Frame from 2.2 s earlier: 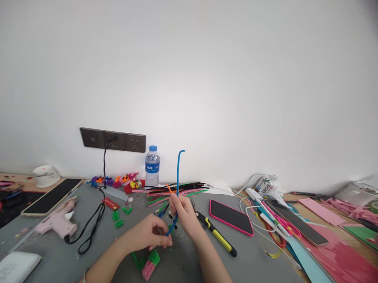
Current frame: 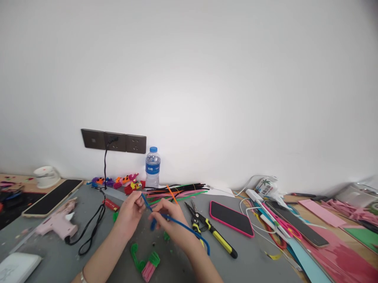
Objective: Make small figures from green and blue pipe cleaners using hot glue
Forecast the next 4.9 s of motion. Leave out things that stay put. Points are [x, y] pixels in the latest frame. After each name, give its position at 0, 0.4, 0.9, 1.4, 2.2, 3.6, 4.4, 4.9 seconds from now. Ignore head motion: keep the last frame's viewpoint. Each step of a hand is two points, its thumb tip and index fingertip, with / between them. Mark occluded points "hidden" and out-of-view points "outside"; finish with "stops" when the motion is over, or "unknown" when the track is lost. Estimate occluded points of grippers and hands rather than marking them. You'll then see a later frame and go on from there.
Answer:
long blue pipe cleaner: [176, 222] [188, 186] [166, 187] [185, 183] [181, 220] [177, 186] [186, 199] [182, 234]
left hand: [144, 190]/[138, 203] [158, 197]/[159, 204] [176, 229]/[165, 235] [165, 207]/[159, 220] [148, 193]/[144, 201] [172, 225]/[161, 234] [155, 197]/[154, 205] [154, 196]/[151, 206]
right hand: [154, 212]/[155, 216] [175, 190]/[170, 198] [167, 197]/[171, 213] [174, 192]/[170, 203] [151, 213]/[149, 212] [168, 198]/[168, 212] [167, 197]/[161, 205] [165, 205]/[155, 207]

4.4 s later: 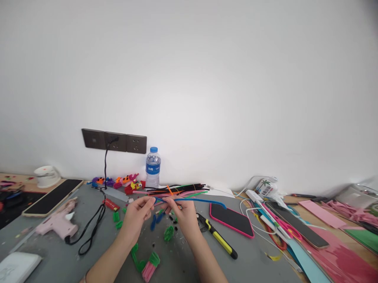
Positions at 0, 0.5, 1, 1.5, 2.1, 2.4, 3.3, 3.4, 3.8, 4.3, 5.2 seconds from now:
long blue pipe cleaner: [186, 200] [182, 234] [189, 236] [188, 238] [181, 239] [154, 236] [189, 239] [190, 240] [173, 232] [173, 234] [169, 234]
left hand: [156, 197]/[155, 205] [154, 196]/[151, 206] [166, 209]/[159, 220] [167, 211]/[157, 222] [160, 200]/[157, 213] [157, 199]/[155, 209] [166, 213]/[165, 219] [166, 216]/[165, 221] [161, 201]/[158, 209] [162, 202]/[158, 212] [166, 205]/[165, 213]
right hand: [167, 197]/[161, 205] [165, 205]/[155, 207] [164, 210]/[163, 209] [167, 206]/[169, 213] [162, 207]/[166, 213] [155, 207]/[159, 213] [165, 216]/[169, 222] [165, 219]/[169, 225] [164, 206]/[167, 213] [160, 212]/[168, 214] [162, 213]/[169, 215]

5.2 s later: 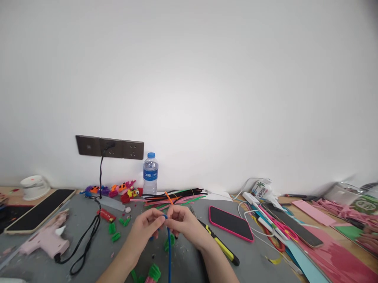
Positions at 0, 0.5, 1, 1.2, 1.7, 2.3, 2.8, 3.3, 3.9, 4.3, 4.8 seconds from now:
long blue pipe cleaner: [169, 244] [178, 253] [160, 246] [154, 242] [168, 243] [181, 249] [169, 247] [180, 242] [184, 245] [179, 248] [171, 249]
left hand: [165, 213]/[164, 221] [169, 227]/[165, 236] [163, 210]/[159, 223] [159, 208]/[157, 219] [161, 209]/[161, 219] [171, 224]/[163, 234] [168, 215]/[159, 229] [168, 215]/[165, 227] [172, 219]/[167, 229] [169, 217]/[163, 227] [165, 214]/[159, 226]
right hand: [161, 222]/[169, 223] [167, 236]/[172, 236] [160, 223]/[164, 224] [158, 217]/[163, 220] [162, 214]/[169, 217] [165, 229]/[171, 230] [166, 226]/[168, 226] [166, 218]/[171, 222] [167, 223]/[172, 226] [166, 223]/[170, 226] [163, 221]/[167, 226]

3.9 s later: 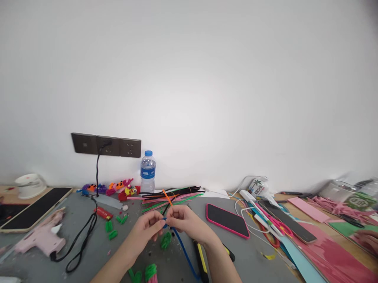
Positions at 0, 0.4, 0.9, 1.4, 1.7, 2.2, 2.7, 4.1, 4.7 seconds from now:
long blue pipe cleaner: [180, 242] [176, 245] [168, 246] [176, 247] [174, 248] [156, 245] [163, 244] [156, 236] [180, 227]
left hand: [168, 217]/[164, 227] [166, 215]/[160, 224] [162, 212]/[156, 224] [164, 212]/[164, 226] [168, 216]/[160, 234] [161, 211]/[158, 227] [164, 213]/[163, 228] [160, 209]/[157, 210] [169, 222]/[168, 223]
right hand: [164, 220]/[169, 223] [162, 221]/[167, 223] [159, 219]/[164, 223] [163, 221]/[169, 224] [161, 225]/[166, 228] [156, 216]/[161, 221] [163, 216]/[168, 219] [161, 216]/[164, 216] [165, 206]/[166, 209]

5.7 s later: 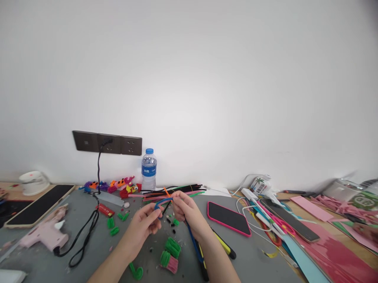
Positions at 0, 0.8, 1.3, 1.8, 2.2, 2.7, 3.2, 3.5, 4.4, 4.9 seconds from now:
long blue pipe cleaner: [185, 219] [176, 217] [177, 220] [178, 229] [178, 228] [176, 226] [176, 228] [182, 230] [180, 232] [174, 221]
left hand: [162, 208]/[164, 213] [164, 208]/[165, 207] [164, 209]/[162, 213] [173, 221]/[170, 224] [171, 218]/[166, 227] [171, 217]/[165, 231] [158, 204]/[157, 210] [160, 206]/[156, 211] [166, 218]/[160, 226] [163, 210]/[156, 219]
right hand: [173, 196]/[173, 199] [169, 199]/[166, 211] [168, 203]/[168, 214] [165, 204]/[165, 208] [171, 197]/[170, 197] [172, 194]/[171, 194] [169, 201]/[170, 205] [169, 205]/[173, 211] [171, 204]/[170, 217] [171, 204]/[171, 202]

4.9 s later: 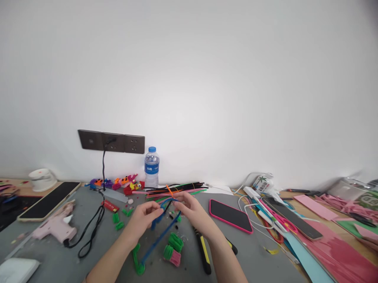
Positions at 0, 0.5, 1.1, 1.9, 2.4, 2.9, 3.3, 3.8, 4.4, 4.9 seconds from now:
long blue pipe cleaner: [177, 217] [173, 206] [169, 204] [166, 198] [165, 193] [160, 195] [160, 195] [160, 196] [161, 196] [164, 197]
pink hot glue gun: [56, 227] [56, 227] [49, 224] [178, 192] [189, 198] [177, 204] [178, 204] [178, 204] [178, 204] [185, 203]
left hand: [167, 206]/[159, 215] [161, 202]/[158, 209] [160, 200]/[159, 205] [158, 196]/[157, 199] [153, 194]/[152, 197] [151, 195]/[151, 197] [152, 195]/[152, 198] stops
right hand: [174, 200]/[174, 198] [51, 256]/[58, 227] [60, 234]/[66, 210] [176, 202]/[170, 209] [177, 208]/[175, 207] [168, 217]/[166, 215] [168, 217]/[168, 218] [168, 218]/[167, 219] [168, 217]/[167, 219] [172, 213]/[169, 211]

